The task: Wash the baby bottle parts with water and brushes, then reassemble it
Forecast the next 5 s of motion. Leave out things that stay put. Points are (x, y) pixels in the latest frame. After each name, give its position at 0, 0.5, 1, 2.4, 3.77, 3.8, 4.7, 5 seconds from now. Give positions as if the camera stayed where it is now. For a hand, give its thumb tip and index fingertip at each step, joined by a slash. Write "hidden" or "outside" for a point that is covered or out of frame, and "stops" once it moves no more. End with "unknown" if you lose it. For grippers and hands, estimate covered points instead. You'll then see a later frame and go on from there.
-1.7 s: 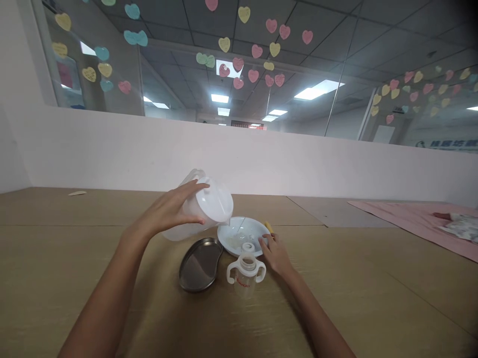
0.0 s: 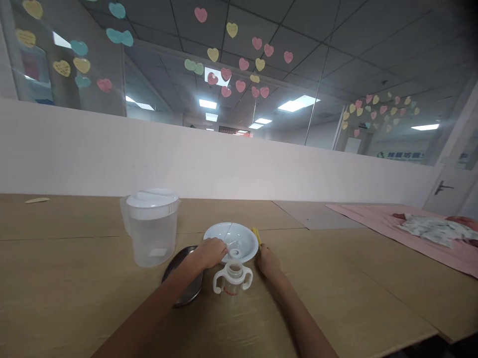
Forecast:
yellow sponge brush with green handle: (258, 237) (262, 229) (246, 224) (241, 230) (242, 230) (242, 230) (253, 235) (251, 234)
weighted bottle straw with clear disc: hidden hidden (223, 234) (217, 216) (181, 264) (181, 264) (177, 268) (176, 270)
left hand: (228, 250)/(223, 257) (233, 253)/(229, 248) (231, 226)/(228, 228) (228, 217)/(230, 215) (188, 257)/(186, 259) (187, 258)/(186, 260) (212, 248)/(210, 253) (236, 247)/(234, 253)
right hand: (263, 257)/(260, 253) (266, 246)/(264, 240) (254, 239)/(252, 237) (253, 245)/(251, 238) (253, 242)/(254, 241) (253, 242)/(254, 241) (271, 235)/(267, 236) (268, 236)/(265, 236)

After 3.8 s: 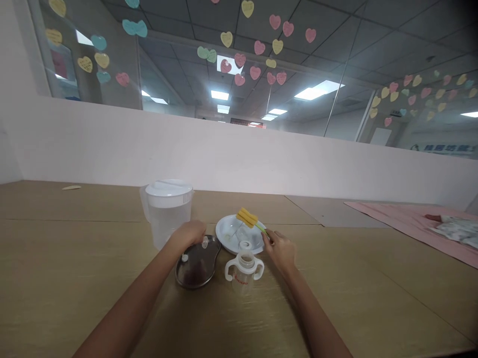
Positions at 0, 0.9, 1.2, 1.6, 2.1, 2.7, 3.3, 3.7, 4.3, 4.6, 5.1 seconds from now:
yellow sponge brush with green handle: (253, 221) (265, 226) (263, 225) (261, 223) (257, 218) (255, 226) (259, 223) (254, 221) (251, 221) (252, 222) (260, 221)
clear plastic bottle cap: (242, 233) (242, 233) (241, 230) (240, 227) (239, 222) (244, 220) (220, 212) (201, 247) (208, 259) stops
clear silicone nipple: (232, 239) (232, 239) (232, 239) (232, 239) (232, 239) (232, 239) (232, 239) (232, 239) (233, 228) (234, 223) (236, 215)
left hand: (200, 244)/(199, 245) (224, 237)/(221, 241) (247, 237)/(245, 243) (248, 242)/(245, 243) (243, 226)/(241, 213) (251, 228)/(258, 221) (225, 207)/(227, 203) (205, 251)/(215, 242) (238, 237)/(233, 237) (234, 239)/(231, 238) (239, 221)/(231, 214)
right hand: (264, 234)/(265, 232) (283, 227)/(279, 229) (280, 229)/(276, 229) (276, 228)/(273, 228) (270, 230)/(268, 227) (267, 239)/(263, 229) (268, 238)/(264, 231) (264, 236)/(262, 233) (265, 236)/(262, 233) (266, 238)/(262, 234) (270, 238)/(265, 232)

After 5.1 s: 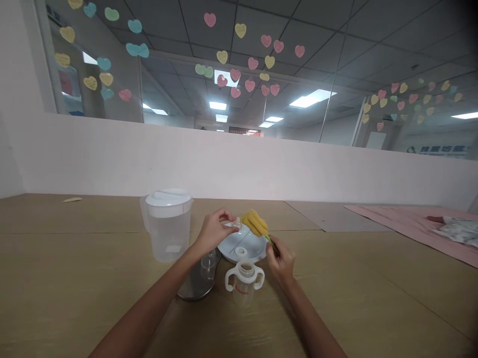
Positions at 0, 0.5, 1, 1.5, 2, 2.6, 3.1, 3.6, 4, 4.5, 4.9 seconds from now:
yellow sponge brush with green handle: (260, 228) (254, 232) (256, 238) (258, 228) (260, 227) (259, 242) (254, 251) (256, 253) (254, 251) (252, 251) (256, 240)
clear silicone nipple: (235, 223) (237, 220) (230, 217) (211, 259) (208, 265) (204, 274) stops
left hand: (239, 229)/(230, 222) (231, 225)/(229, 230) (223, 224)/(227, 228) (207, 254)/(216, 253) (208, 277)/(212, 270) (206, 261)/(211, 261) (198, 265)/(204, 269) (244, 257)/(242, 263) (243, 251)/(237, 260) (239, 258)/(236, 263) (230, 248)/(230, 247)
right hand: (270, 245)/(265, 240) (266, 246)/(262, 239) (269, 248)/(265, 242) (272, 244)/(268, 239) (273, 243)/(270, 240) (279, 243)/(271, 243) (273, 249)/(266, 249) (272, 249)/(263, 251) (272, 249)/(263, 249) (274, 250)/(265, 247) (280, 247)/(271, 242)

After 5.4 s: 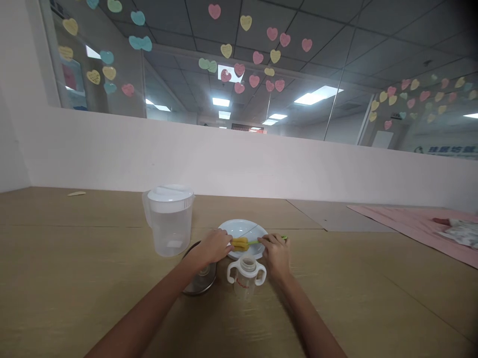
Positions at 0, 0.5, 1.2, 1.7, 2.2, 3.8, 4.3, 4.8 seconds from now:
yellow sponge brush with green handle: (248, 243) (257, 218) (250, 228) (261, 221) (258, 224) (254, 227) (254, 228) (266, 217)
white bottle collar ring: (230, 244) (229, 234) (236, 216) (240, 215) (243, 215) (208, 270) stops
left hand: (232, 246)/(230, 246) (227, 239)/(232, 223) (238, 223)/(240, 208) (239, 223)/(239, 208) (243, 223)/(243, 206) (217, 261)/(209, 263) (260, 281)/(254, 267) (256, 283)/(258, 258)
right hand: (269, 246)/(258, 241) (278, 240)/(269, 229) (271, 247)/(261, 237) (278, 243)/(279, 227) (270, 242)/(268, 233) (271, 244)/(269, 239) (270, 244)/(269, 239) (272, 236)/(272, 233)

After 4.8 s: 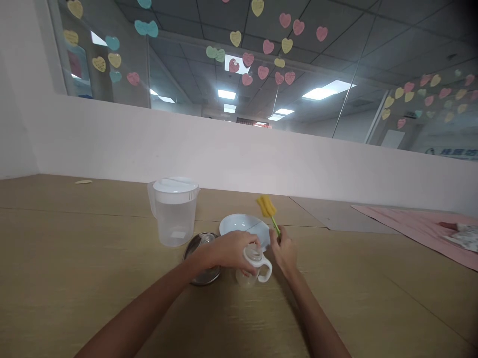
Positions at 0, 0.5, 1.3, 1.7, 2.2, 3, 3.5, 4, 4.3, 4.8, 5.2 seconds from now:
yellow sponge brush with green handle: (270, 212) (275, 216) (255, 237) (257, 228) (274, 226) (268, 224) (275, 250) stops
clear baby bottle with white handles: (250, 264) (239, 221) (232, 226) (224, 213) (237, 218) (266, 274) (259, 272) stops
weighted bottle straw with clear disc: (191, 256) (191, 256) (191, 256) (191, 256) (191, 256) (191, 256) (191, 256) (191, 254) (194, 251) (240, 199) (246, 209)
thin wire straw brush: (243, 232) (243, 232) (243, 232) (243, 232) (243, 232) (243, 232) (243, 232) (240, 225) (248, 195) (287, 140) (280, 158)
left hand: (258, 276)/(261, 252) (249, 233)/(246, 210) (244, 238)/(252, 229) (232, 217)/(238, 217) (247, 226)/(245, 208) (280, 289)/(278, 251) (206, 236)/(200, 239) (206, 250)/(205, 249) (198, 239)/(202, 239) (235, 204)/(233, 208) (246, 205)/(244, 211)
right hand: (274, 231)/(274, 228) (283, 232)/(274, 234) (258, 240)/(260, 239) (278, 233)/(278, 240) (285, 238)/(283, 241) (274, 251)/(277, 254) (261, 229)/(258, 226) (249, 229)/(243, 231) (252, 205)/(248, 202) (255, 183)/(256, 181) (255, 186)/(253, 185)

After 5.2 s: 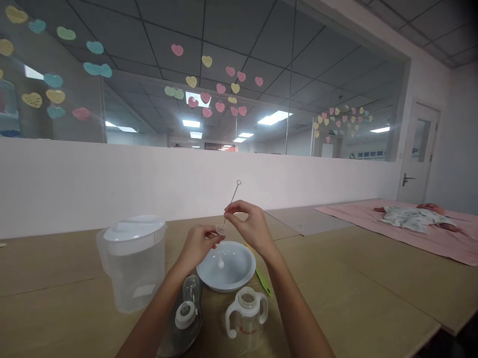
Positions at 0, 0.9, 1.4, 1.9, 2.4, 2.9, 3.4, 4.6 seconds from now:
weighted bottle straw with clear disc: (220, 244) (221, 238) (221, 240) (224, 244) (230, 241) (227, 241) (229, 257) (237, 247)
thin wire straw brush: (232, 201) (241, 202) (241, 207) (232, 205) (243, 222) (232, 227) hidden (247, 229)
left hand: (223, 236)/(223, 242) (222, 238)/(227, 236) (223, 240)/(228, 239) (231, 235)/(232, 239) (230, 243)/(233, 246) (231, 245)/(232, 249) (229, 240)/(234, 240) (244, 241)/(245, 240)
right hand: (227, 215)/(226, 214) (232, 218)/(229, 218) (231, 220)/(230, 220) (230, 225)/(227, 223) (250, 199)/(245, 207) (243, 202)/(238, 208) (219, 217)/(217, 228) (253, 205)/(240, 221)

